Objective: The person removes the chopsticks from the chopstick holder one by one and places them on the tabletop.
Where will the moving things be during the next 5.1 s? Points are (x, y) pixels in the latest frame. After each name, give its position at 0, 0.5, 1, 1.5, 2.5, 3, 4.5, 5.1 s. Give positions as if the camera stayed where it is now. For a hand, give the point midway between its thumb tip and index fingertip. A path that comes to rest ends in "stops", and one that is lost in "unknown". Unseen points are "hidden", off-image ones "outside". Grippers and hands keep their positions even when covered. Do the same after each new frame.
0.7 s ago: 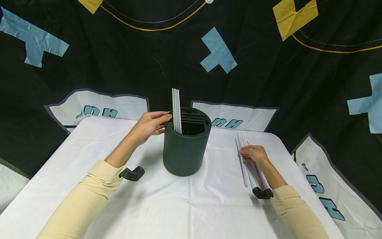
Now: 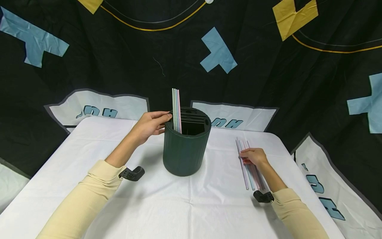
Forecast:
pink straw-like chopstick: (180, 112) (180, 112) (180, 112) (180, 112) (180, 112) (186, 109) (238, 102) (241, 133)
right hand: (241, 154) (242, 151) (226, 126) (201, 109) (180, 116) (187, 110) (244, 87) (243, 119)

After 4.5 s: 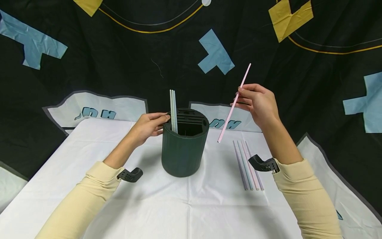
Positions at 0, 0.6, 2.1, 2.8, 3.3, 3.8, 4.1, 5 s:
pink straw-like chopstick: (235, 103) (239, 134) (235, 165) stops
right hand: (241, 88) (241, 119) (235, 149) (235, 150) (229, 135) (208, 111) (191, 111) (176, 117)

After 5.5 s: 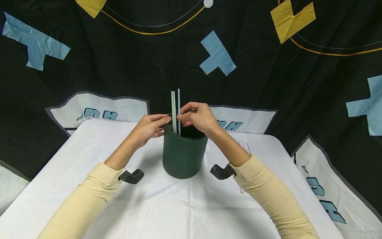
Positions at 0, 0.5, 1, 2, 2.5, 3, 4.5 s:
blue straw-like chopstick: (179, 113) (188, 106) (201, 99) (234, 128) (233, 151) (234, 163) (232, 167)
right hand: (179, 115) (188, 104) (205, 89) (237, 114) (235, 137) (234, 147) (233, 143)

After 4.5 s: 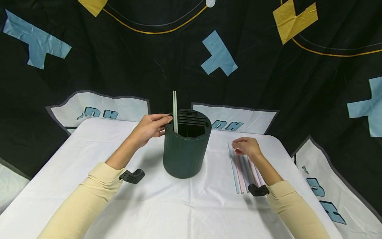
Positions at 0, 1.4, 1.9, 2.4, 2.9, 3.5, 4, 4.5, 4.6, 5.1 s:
pale green straw-like chopstick: (177, 112) (177, 112) (176, 112) (184, 108) (206, 100) (228, 107) (234, 130) (232, 150) (232, 152) (231, 164)
right hand: (234, 143) (179, 116) (177, 119) (185, 108) (209, 91) (235, 94) (237, 119) (234, 138) (233, 140) (231, 148)

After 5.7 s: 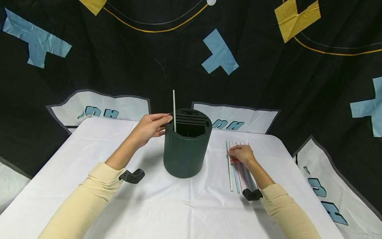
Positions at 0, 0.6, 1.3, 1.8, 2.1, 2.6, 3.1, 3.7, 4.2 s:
pale green straw-like chopstick: (174, 112) (174, 112) (174, 112) (174, 112) (174, 112) (174, 112) (174, 112) (177, 112) (192, 108)
right hand: (230, 152) (229, 153) (231, 150) (226, 132) (220, 118) (194, 115) (178, 117) (177, 118) (192, 109)

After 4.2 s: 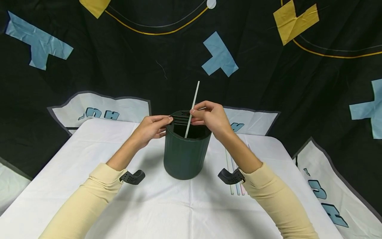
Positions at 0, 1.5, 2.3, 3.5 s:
pale green straw-like chopstick: (192, 110) (231, 125) (226, 160) hidden
right hand: (192, 111) (235, 112) (227, 146) unknown

